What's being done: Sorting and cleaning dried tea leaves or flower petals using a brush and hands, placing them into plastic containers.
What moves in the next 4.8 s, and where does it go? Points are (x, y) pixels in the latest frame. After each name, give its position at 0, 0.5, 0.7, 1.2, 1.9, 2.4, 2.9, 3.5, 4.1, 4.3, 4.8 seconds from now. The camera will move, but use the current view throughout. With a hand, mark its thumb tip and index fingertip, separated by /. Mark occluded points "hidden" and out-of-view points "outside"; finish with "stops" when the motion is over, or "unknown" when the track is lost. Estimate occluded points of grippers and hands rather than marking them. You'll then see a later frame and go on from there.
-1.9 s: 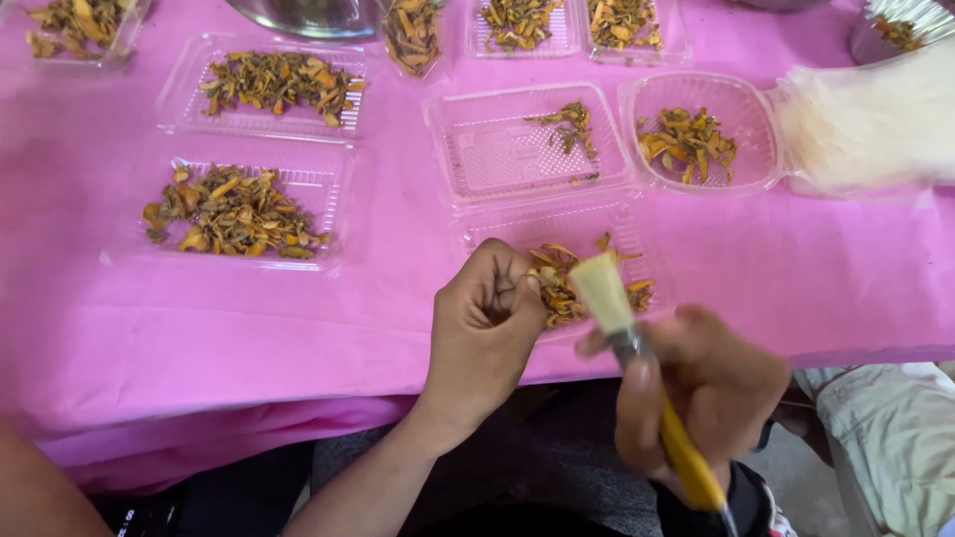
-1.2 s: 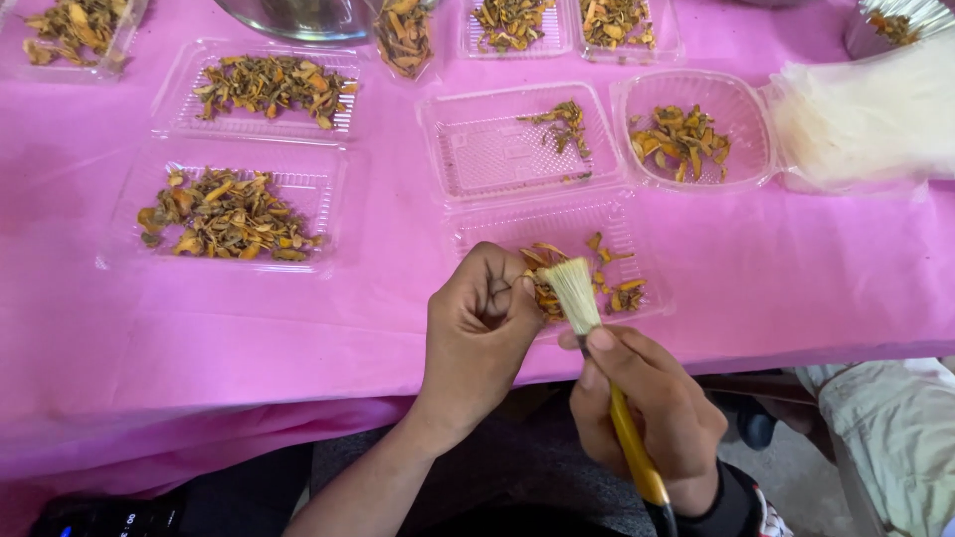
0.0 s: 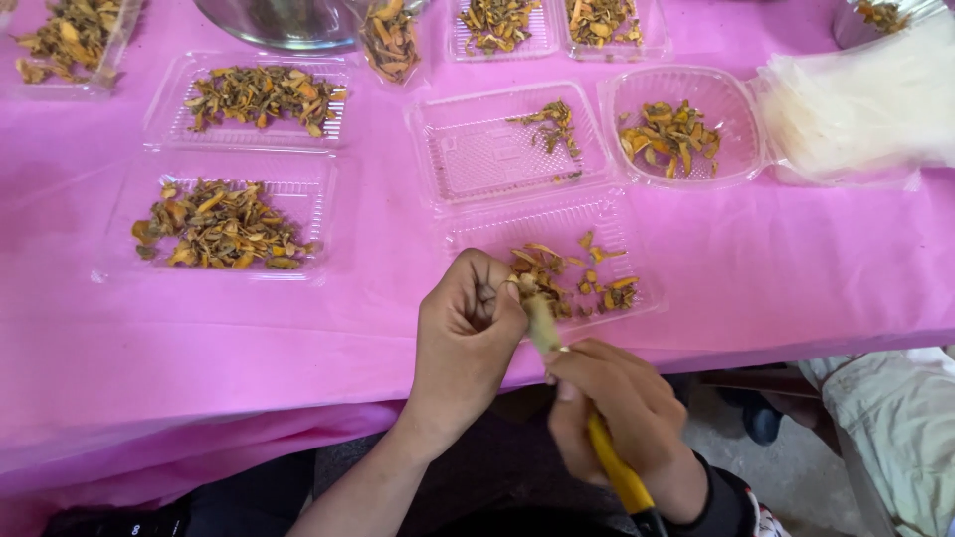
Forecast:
yellow-handled paintbrush: (589, 418) (591, 339) (610, 327) (653, 367) (646, 385) (609, 386) (643, 416) (604, 344) (751, 91) (759, 92) (581, 276)
dried yellow petal: (518, 280) (531, 309) (540, 307) (514, 293) (526, 287) (519, 295) (524, 308) (548, 316) (706, 80) hidden hidden
left hand: (517, 282)/(504, 308) (519, 303)/(518, 320) (524, 315)/(521, 328) (510, 294)/(506, 313) (517, 296)/(515, 313) (523, 298)/(531, 308) (517, 303)/(515, 326) (531, 317)/(533, 335) (422, 274)/(424, 251) (424, 276)/(424, 254) (461, 294)/(460, 273)
right hand: (574, 368)/(557, 360) (555, 324)/(544, 303) (557, 311)/(548, 298) (606, 335)/(620, 290) (600, 343)/(619, 322) (580, 355)/(582, 337) (604, 370)/(605, 358) (563, 324)/(554, 307) (727, 71)/(725, 81) (718, 66)/(747, 92) (529, 285)/(513, 269)

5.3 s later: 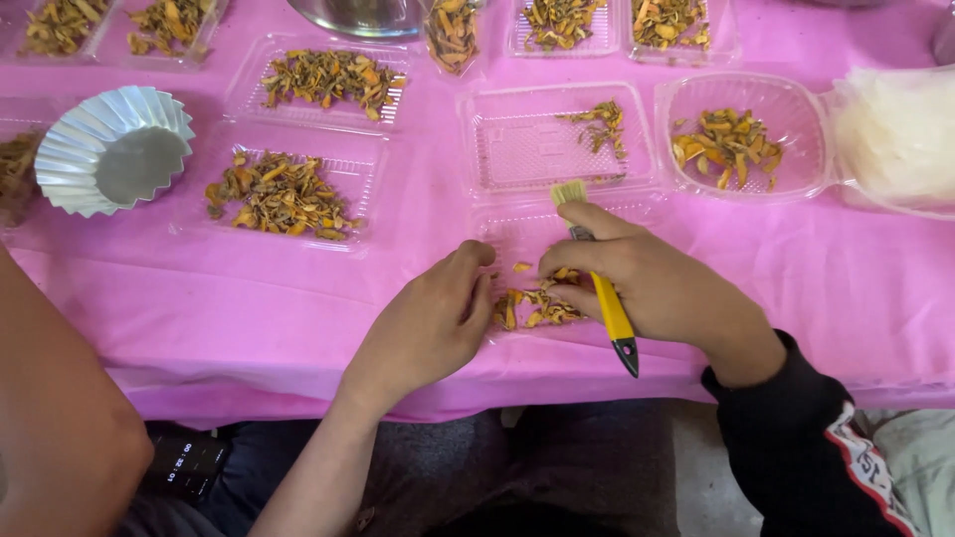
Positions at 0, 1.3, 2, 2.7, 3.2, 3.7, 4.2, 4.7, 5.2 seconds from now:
yellow-handled paintbrush: (601, 280) (614, 285) (582, 306) (607, 345) (567, 380) (565, 371) (594, 373) (551, 346) (587, 321)
dried yellow petal: hidden (539, 281) (512, 305) (492, 295) (487, 291) (492, 303) (502, 298) (495, 299) (523, 301)
left hand: (488, 285)/(493, 270) (518, 299)/(537, 297) (506, 301)/(498, 316) (489, 292)/(476, 311) (487, 287)/(474, 306) (489, 284)/(473, 306) (491, 297)/(484, 309) (494, 301)/(489, 321) (503, 310)/(515, 305)
right hand: (550, 297)/(540, 282) (545, 282)/(544, 266) (521, 296)/(519, 288) (576, 321)/(587, 279) (558, 345)/(548, 331) (556, 347)/(546, 326) (561, 360)/(556, 346) (509, 306)/(498, 292) (519, 309)/(524, 301)

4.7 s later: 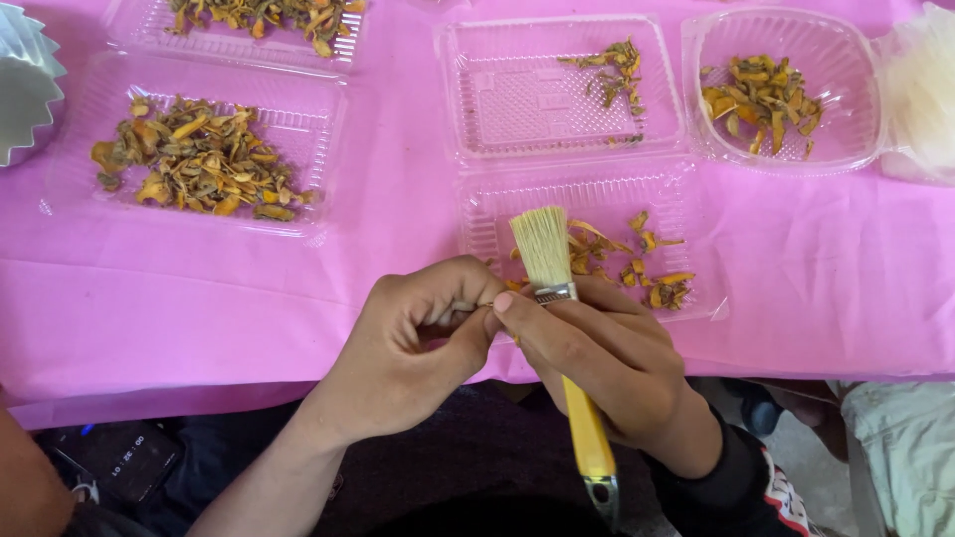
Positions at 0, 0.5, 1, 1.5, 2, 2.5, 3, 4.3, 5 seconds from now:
yellow-handled paintbrush: (575, 373) (624, 342) (732, 403) (728, 334) (738, 383) (717, 346) (681, 333) (679, 407) (634, 364)
dried yellow petal: (498, 309) (538, 314) (530, 299) (535, 307) (536, 309) (537, 309) (538, 310) (529, 302) (545, 328)
left hand: (497, 311)/(491, 339) (510, 325)/(526, 319) (507, 332)/(513, 326) (513, 338)/(516, 333) (512, 342)/(528, 326) (517, 340)/(525, 332) (511, 343)/(527, 332) (504, 334)/(512, 326) (519, 341)/(539, 325)
right hand: (516, 317)/(505, 302) (532, 324)/(539, 313) (721, 412)/(682, 347) (695, 312)/(650, 288) (722, 365)/(660, 328) (693, 321)/(639, 303) (634, 286)/(603, 274) (670, 389)/(653, 339) (586, 335)/(573, 318)

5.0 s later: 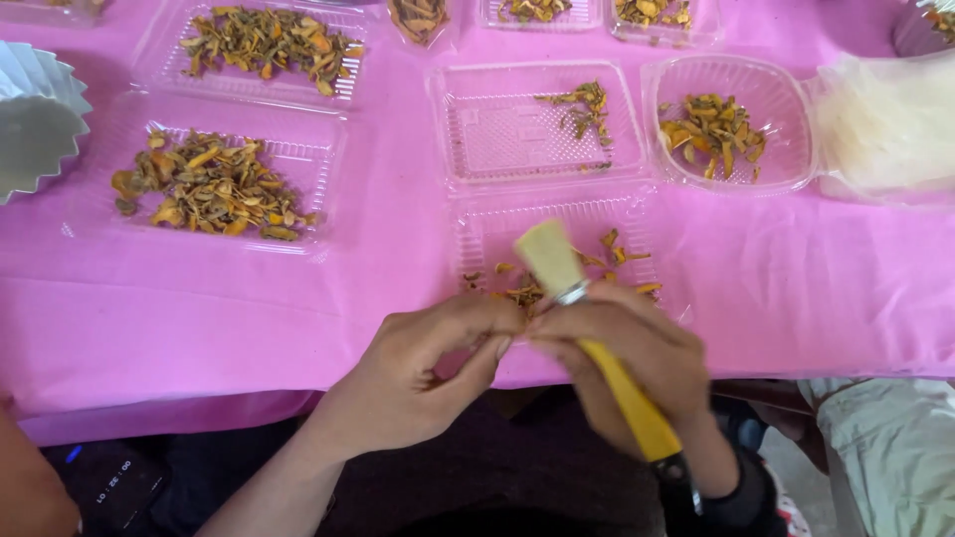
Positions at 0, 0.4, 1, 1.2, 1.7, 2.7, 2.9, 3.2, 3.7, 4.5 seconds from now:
yellow-handled paintbrush: (604, 361) (804, 123) (599, 252) (590, 257) (588, 276) (588, 348) (582, 355) (569, 348) (559, 340) (591, 375)
dried yellow petal: (525, 330) (744, 118) hidden hidden hidden hidden hidden hidden hidden hidden
dried yellow petal: hidden hidden hidden hidden hidden (511, 312) (506, 314) (494, 307) (490, 305) (481, 296)
left hand: (503, 341)/(519, 326) (470, 274)/(465, 235) (456, 294)/(473, 284) (467, 290)/(481, 271) (492, 292)/(493, 292) (497, 326)/(507, 327) (488, 325)/(503, 328) (486, 324)/(487, 330) (482, 320)/(482, 331) (473, 313)/(456, 328)
right hand: (561, 336)/(551, 323) (758, 102)/(747, 108) (568, 269)/(532, 256) (566, 274)/(527, 272) (554, 284)/(539, 281) (542, 340)/(519, 317) (542, 335)/(512, 317) (525, 336)/(501, 313) (506, 311)/(495, 308) (572, 366)/(567, 325)

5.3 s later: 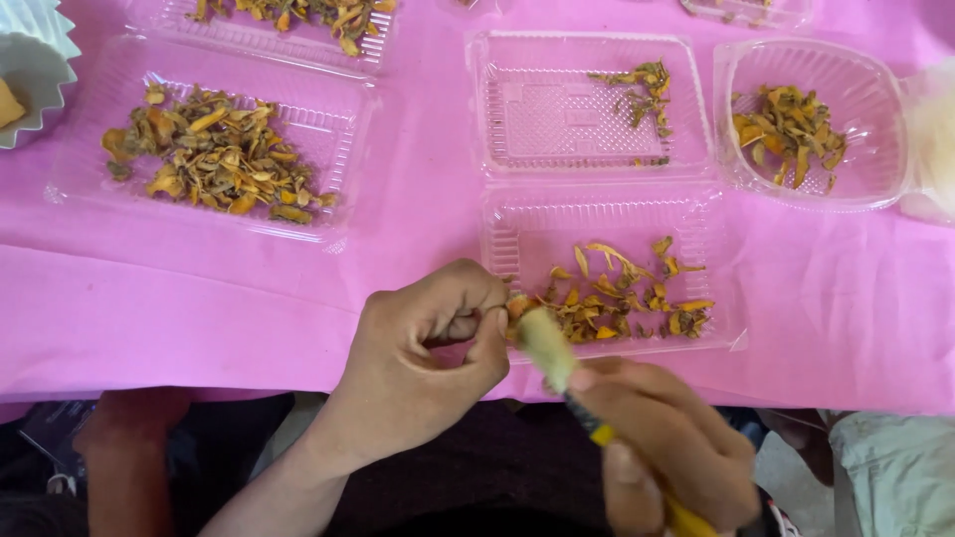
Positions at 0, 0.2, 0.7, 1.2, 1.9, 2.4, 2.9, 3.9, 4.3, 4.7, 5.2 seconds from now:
yellow-handled paintbrush: (612, 445) (638, 371) (638, 356) (621, 377) (628, 433) (622, 382) (616, 366) (605, 336) (602, 339) (645, 338) (651, 361)
dried yellow petal: (518, 306) (521, 314) (546, 329) (540, 335) (526, 314) (549, 338) hidden hidden hidden hidden hidden
thin dried yellow petal: hidden hidden hidden hidden hidden hidden hidden hidden (527, 330) (543, 315) (539, 321)
left hand: (503, 320)/(491, 344) (502, 324)/(488, 356) (531, 345)/(533, 347) (521, 355)/(513, 368) (509, 342)/(503, 359) (529, 358)/(536, 366) (535, 326)/(532, 333) (511, 330)/(526, 333) (506, 333)/(525, 331) (533, 336)/(524, 346) (515, 341)/(510, 345)
right hand: (619, 426)/(588, 374) (597, 332)/(567, 309) (559, 330)/(562, 314) (556, 347)/(548, 316) (602, 397)/(603, 368) (564, 346)/(561, 330) unknown

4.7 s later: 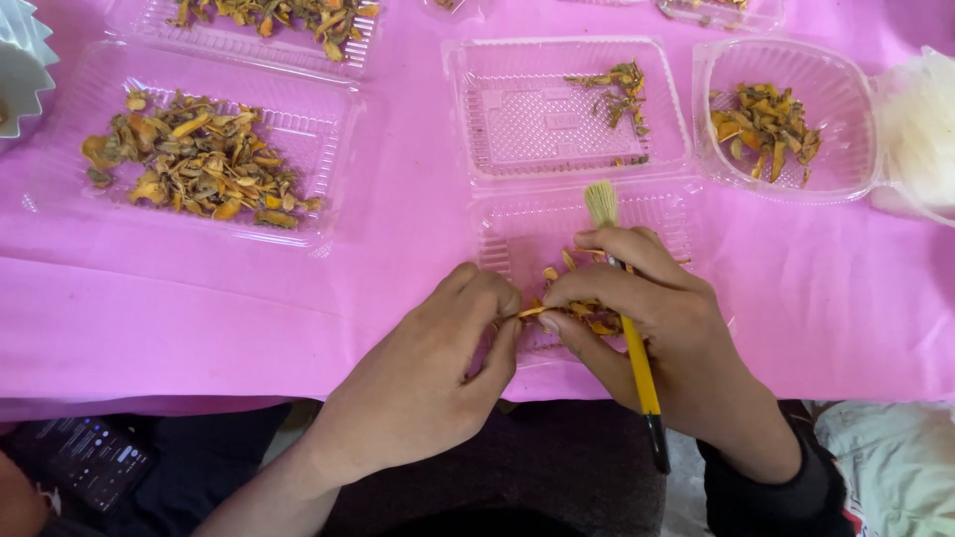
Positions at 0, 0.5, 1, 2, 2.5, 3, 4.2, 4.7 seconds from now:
yellow-handled paintbrush: (631, 331) (638, 354) (628, 410) (653, 420) (590, 451) (627, 405) (655, 377) (642, 453)
thin dried yellow petal: (531, 312) (527, 318) (508, 305) (522, 318) (509, 317) (530, 350) (506, 331) (500, 323)
left hand: (521, 332)/(513, 343) (504, 338)/(499, 341) (494, 329)/(471, 346) (492, 345)/(485, 353) (496, 338)/(486, 354) (504, 367)/(500, 370) (493, 355)/(473, 359) (491, 335)/(474, 352)
right hand: (552, 315)/(550, 305) (568, 318)/(557, 304) (604, 390)/(593, 358) (635, 400)/(621, 360) (575, 453)/(564, 403) (539, 361)/(560, 337) (625, 373)/(592, 331) (633, 472)/(635, 425)

